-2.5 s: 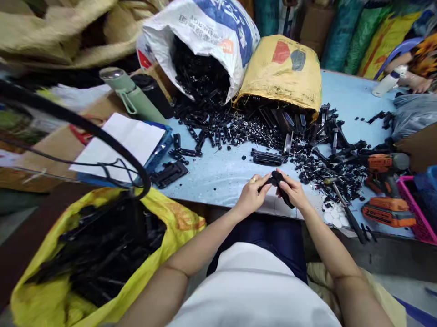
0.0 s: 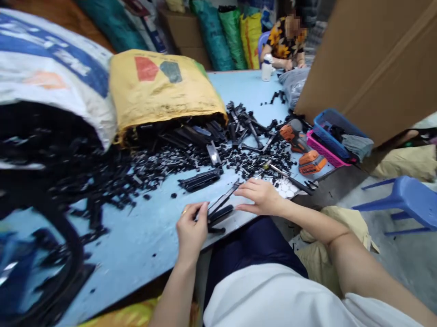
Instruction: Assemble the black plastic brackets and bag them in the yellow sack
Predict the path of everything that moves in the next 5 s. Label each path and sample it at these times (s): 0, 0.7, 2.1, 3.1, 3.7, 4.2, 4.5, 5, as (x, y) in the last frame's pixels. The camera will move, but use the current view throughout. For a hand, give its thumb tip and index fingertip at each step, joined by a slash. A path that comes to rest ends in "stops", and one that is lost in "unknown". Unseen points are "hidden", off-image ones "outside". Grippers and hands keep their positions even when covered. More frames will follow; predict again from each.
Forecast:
black plastic bracket: (220, 215) (214, 215) (221, 205) (219, 206) (227, 204) (240, 253) (250, 237) (201, 181)
long black plastic arm: (224, 197) (236, 210) (230, 204) (230, 204) (229, 204) (237, 253) (238, 238) hidden
left hand: (207, 204)/(211, 206) (240, 215)/(231, 202) (193, 167)/(194, 164) (198, 212)/(197, 217) (226, 211)/(221, 199) (216, 249)/(231, 245) (229, 258)/(245, 222) (205, 179)/(197, 172)
right hand: (233, 211)/(232, 199) (245, 212)/(248, 206) (238, 169)/(236, 168) (230, 191)/(231, 193) (238, 205)/(232, 196) (256, 227)/(259, 231) (235, 214)/(222, 202) (206, 145)/(211, 131)

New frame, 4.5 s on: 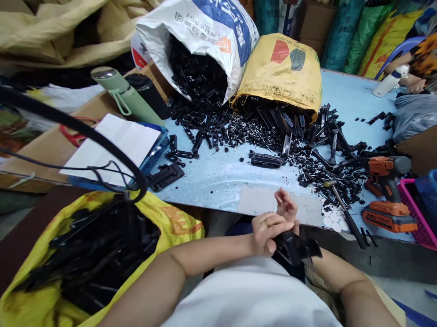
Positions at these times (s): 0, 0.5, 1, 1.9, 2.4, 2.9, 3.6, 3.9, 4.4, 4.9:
black plastic bracket: (292, 248) (267, 166) (263, 171) stops
black plastic bracket: hidden (290, 133) (277, 195) (279, 185) (278, 189) (276, 194) (262, 197) (261, 196) (261, 199) (264, 198)
short black plastic link: hidden hidden (202, 135) (271, 185) (275, 185) hidden hidden hidden hidden hidden
long black plastic arm: hidden hidden hidden hidden hidden (340, 138) (292, 210) (291, 215) (291, 209) (286, 208)
left hand: (272, 251)/(291, 229) (269, 166)/(266, 157) (206, 134)/(205, 132) (270, 190)/(273, 181) (271, 186)/(277, 174) (270, 195)/(279, 194) (272, 201)/(275, 194) (280, 215)/(276, 198) (278, 215)/(273, 197) (274, 192)/(271, 182)
right hand: (285, 215)/(278, 196) (285, 139)/(297, 130) (281, 199)/(280, 192) (276, 189)/(271, 174) (274, 190)/(275, 171) (334, 141)/(329, 140) (293, 206)/(297, 202) (284, 213)/(289, 211) (284, 211)/(287, 208) (285, 208)/(290, 204)

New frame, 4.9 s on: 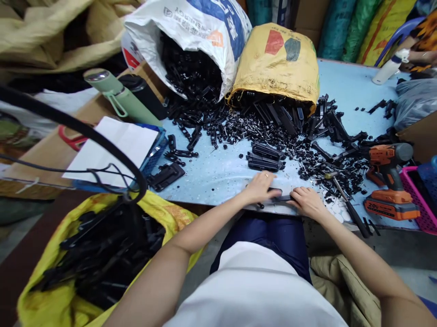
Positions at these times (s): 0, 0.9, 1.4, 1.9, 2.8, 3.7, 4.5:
long black plastic arm: (285, 198) (290, 201) (290, 201) (290, 201) (287, 196) (291, 199) (294, 206)
left hand: (275, 185)/(272, 176) (252, 175)/(249, 180) (255, 179)/(251, 179) (256, 180)/(254, 179) (282, 201)/(278, 189) (282, 202)/(279, 190) (256, 198)/(254, 201)
right hand: (286, 201)/(291, 197) (297, 154)/(296, 150) (292, 171)/(288, 169) (285, 189)/(282, 191) (286, 199)/(280, 188) (286, 200)/(280, 191) (254, 195)/(248, 183)

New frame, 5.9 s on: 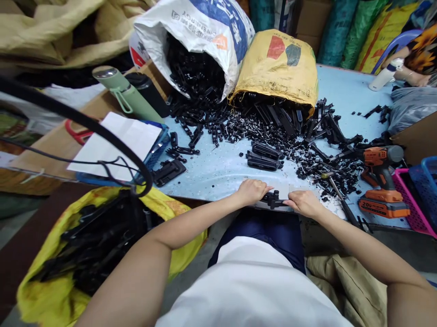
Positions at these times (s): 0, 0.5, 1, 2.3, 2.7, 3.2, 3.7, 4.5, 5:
black plastic bracket: (270, 196) (281, 279) (265, 184) (262, 167) stops
long black plastic arm: (283, 203) (299, 284) hidden hidden hidden hidden hidden hidden hidden
black plastic bracket: hidden hidden (285, 127) (281, 192) (277, 186) (280, 184) (276, 181) (266, 191) (264, 191)
short black plastic link: hidden hidden hidden (258, 177) (267, 181) (271, 180) (274, 179) (262, 193) (256, 201)
long black plastic arm: hidden hidden hidden hidden hidden hidden hidden (323, 152) (282, 184)
left hand: (270, 188)/(261, 191) (257, 260)/(277, 255) (273, 189)/(276, 183) (251, 179)/(256, 181) (267, 182)/(270, 175) (268, 184)/(273, 176) (268, 181)/(272, 167) (261, 189)/(270, 186) (267, 165)/(269, 163)
right hand: (281, 204)/(290, 204) (302, 261)/(273, 248) (281, 136)/(283, 133) (283, 197)/(283, 188) (277, 179)/(271, 172) (278, 183)/(272, 169) (275, 187)/(273, 169) (314, 145)/(317, 150) (286, 184)/(285, 182)

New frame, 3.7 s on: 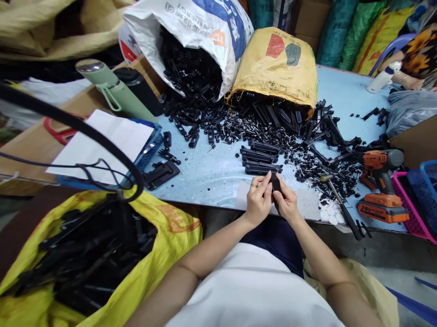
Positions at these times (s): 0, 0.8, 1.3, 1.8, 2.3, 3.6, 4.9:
black plastic bracket: (276, 186) (264, 194) (263, 194) (258, 194) (253, 198) (262, 193) (262, 193)
short black plastic link: (273, 182) (261, 196) (254, 204) stops
long black plastic arm: hidden (322, 153) (280, 187) (280, 209) (275, 204) (287, 201) (287, 201)
left hand: (267, 185)/(272, 171) (259, 192)/(268, 188) (267, 167)/(268, 165) (273, 189)/(274, 182) (270, 207)/(268, 196) (239, 167)/(240, 166) (286, 180)/(290, 179)
right hand: (274, 190)/(272, 172) (314, 147)/(317, 152) (286, 187)/(284, 185) (284, 210)/(284, 206) (279, 206)/(283, 203) (295, 168)/(294, 168) unknown

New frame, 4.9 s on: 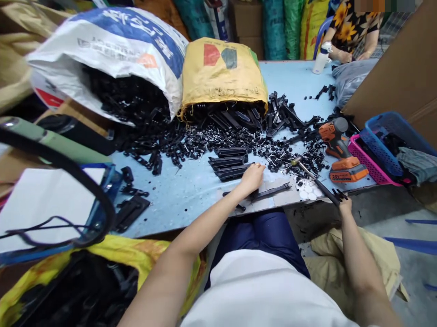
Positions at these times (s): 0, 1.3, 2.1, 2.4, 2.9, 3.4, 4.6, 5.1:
black plastic bracket: (240, 195) (244, 190) (247, 191) (247, 191) (258, 227) (260, 204) (228, 181) (228, 181)
long black plastic arm: (272, 192) (272, 192) (271, 191) (269, 190) (278, 228) (276, 208) hidden hidden
black plastic bracket: hidden hidden hidden hidden hidden hidden (263, 178) (259, 187)
short black plastic link: hidden hidden hidden hidden hidden hidden (201, 165) (240, 193)
left hand: (260, 174)/(264, 171) (224, 192)/(228, 191) (257, 200)/(251, 186) (258, 201)/(252, 188) (246, 209)/(243, 215) (263, 223)/(262, 196) (205, 167)/(202, 161) (242, 195)/(242, 189)

